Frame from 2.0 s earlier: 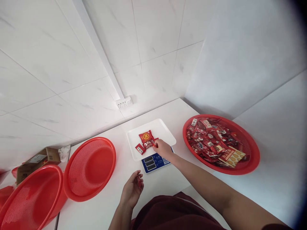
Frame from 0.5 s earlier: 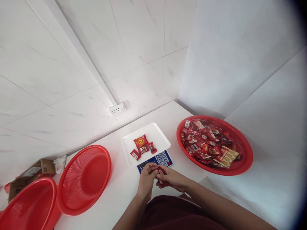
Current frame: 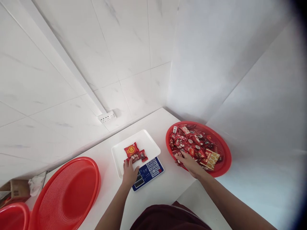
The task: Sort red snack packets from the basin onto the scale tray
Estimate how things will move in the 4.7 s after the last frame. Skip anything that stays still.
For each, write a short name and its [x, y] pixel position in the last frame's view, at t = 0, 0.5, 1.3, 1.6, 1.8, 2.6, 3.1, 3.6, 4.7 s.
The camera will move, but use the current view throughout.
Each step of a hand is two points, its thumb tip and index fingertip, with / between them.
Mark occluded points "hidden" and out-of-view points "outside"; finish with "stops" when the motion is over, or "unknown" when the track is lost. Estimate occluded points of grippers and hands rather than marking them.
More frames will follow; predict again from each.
large red packet with yellow emblem: [131, 150] [131, 150] [131, 150] [131, 150] [131, 150] [145, 150] [131, 151] [74, 189] [74, 189]
small red packet with white label: [128, 161] [134, 162] [129, 159] [120, 166] [112, 172] [74, 201] stops
small dark red packet with white print: [136, 157] [136, 157] [136, 157] [136, 159] [102, 163] [97, 175] stops
left hand: [137, 166]/[132, 158] [125, 173]/[120, 166] [140, 160]/[138, 154] [134, 162]/[134, 158] [105, 165]/[102, 160] [146, 158]/[141, 147] [134, 156]/[128, 148] [116, 167]/[108, 162] [136, 169]/[132, 168]
right hand: [174, 154]/[176, 156] [179, 151]/[178, 149] [177, 153]/[176, 151] [177, 153]/[176, 151] [177, 153]/[175, 151] [177, 153]/[176, 151] [177, 153]/[176, 151] [180, 142]/[179, 146] [146, 149]/[145, 149]

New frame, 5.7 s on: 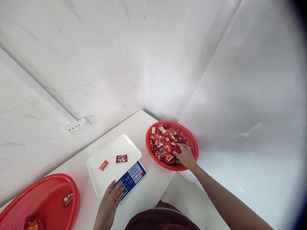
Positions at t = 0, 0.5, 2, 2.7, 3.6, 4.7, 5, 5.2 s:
light red snack packet: hidden hidden [118, 171] [110, 169] stops
handful of red snack packets: hidden [166, 146] [146, 176] [136, 189] [135, 211] [141, 191] [143, 192] [142, 188]
left hand: [119, 186]/[115, 180] [122, 186]/[120, 182] [114, 177]/[108, 174] [130, 198]/[128, 184] [136, 201]/[132, 199] [128, 185]/[129, 187] [129, 191]/[129, 195] [128, 188]/[129, 192]
right hand: [174, 151]/[176, 144] [164, 147]/[165, 144] [143, 171]/[140, 169] [133, 183]/[131, 180] [136, 224]/[132, 216] [132, 186]/[138, 189] [134, 190]/[134, 191] [133, 183]/[135, 186]

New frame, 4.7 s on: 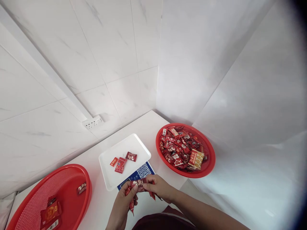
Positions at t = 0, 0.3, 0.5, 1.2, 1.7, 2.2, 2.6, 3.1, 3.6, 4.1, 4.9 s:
dark red packet with white print: [140, 185] [140, 190] [142, 187] [127, 161] [122, 145] stops
red packet with black and white logo: hidden hidden hidden [122, 209] [133, 205] [139, 205] [138, 200] [133, 183] [130, 168] stops
handful of red snack packets: [151, 192] [152, 192] [151, 189] [137, 170] [148, 201] [151, 203] [150, 197] [152, 192] [155, 194] [154, 197] [148, 197]
left hand: [138, 183]/[139, 186] [139, 189]/[138, 193] [137, 186]/[138, 190] [120, 193]/[119, 190] [138, 207]/[126, 186] [141, 205]/[142, 204] [139, 197]/[140, 201] [131, 182]/[133, 187] [130, 185]/[131, 188] [132, 203]/[132, 212] [147, 198]/[145, 196]
right hand: [142, 185]/[147, 189] [143, 190]/[143, 190] [142, 183]/[144, 186] [129, 162]/[130, 167] [138, 197]/[138, 200] [141, 196]/[146, 200] [141, 190]/[145, 195] [142, 180]/[144, 184] [144, 183]/[146, 186] [143, 187]/[145, 190] [139, 189]/[139, 187]

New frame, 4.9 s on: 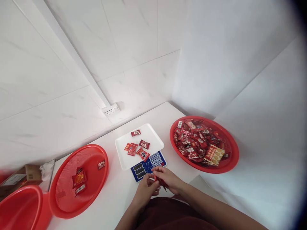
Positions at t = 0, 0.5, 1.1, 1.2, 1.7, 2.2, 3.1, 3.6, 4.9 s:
dark red packet with white print: [136, 133] [136, 133] [136, 133] [136, 133] [136, 133] [136, 133] [139, 137] stops
handful of red snack packets: [161, 180] [163, 180] [166, 182] [167, 182] [162, 176] [173, 157] [175, 154] stops
slim red candy packet: [155, 178] [151, 175] [153, 174] [152, 175] [139, 149] [139, 149] hidden hidden hidden
left hand: [161, 180]/[157, 179] [155, 174]/[156, 175] [156, 175]/[156, 178] [157, 175]/[156, 180] [149, 171]/[150, 174] [142, 158]/[133, 143] [145, 142]/[141, 137] [141, 144]/[139, 137] [116, 163]/[113, 162]
right hand: [153, 172]/[153, 171] [154, 170]/[156, 173] [155, 173]/[156, 174] [156, 174]/[157, 175] [159, 170]/[161, 173] [172, 152]/[174, 156] [174, 149]/[175, 153] stops

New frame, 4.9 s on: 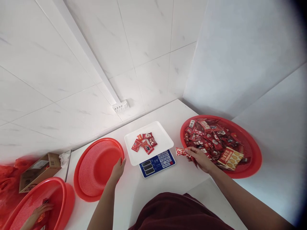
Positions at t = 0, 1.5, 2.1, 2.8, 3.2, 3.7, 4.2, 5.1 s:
handful of red snack packets: [185, 153] [168, 177] [157, 180] [153, 179] [160, 173] [168, 170] [188, 148] [187, 148]
right hand: [185, 149]/[184, 151] [162, 162]/[158, 152] [195, 137]/[192, 135] [160, 144]/[158, 140] [161, 167]/[154, 167] [165, 170]/[163, 168] [183, 149]/[184, 147] [183, 150]/[183, 147]

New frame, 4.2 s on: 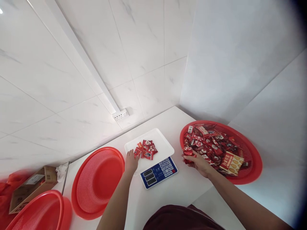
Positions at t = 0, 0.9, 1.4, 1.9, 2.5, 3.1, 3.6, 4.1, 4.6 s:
light red snack packet: [138, 153] [138, 156] [139, 160] [117, 166] [114, 166] stops
red packet with black and white logo: [148, 155] [148, 155] [148, 155] [148, 155] [149, 156] [118, 162] [108, 191] stops
left hand: [138, 156]/[136, 150] [137, 153]/[139, 152] [134, 156]/[138, 155] [122, 162]/[114, 158] [149, 156]/[146, 154] [120, 158]/[118, 156] [145, 146]/[144, 144] [143, 151]/[143, 152] [145, 154]/[145, 150]

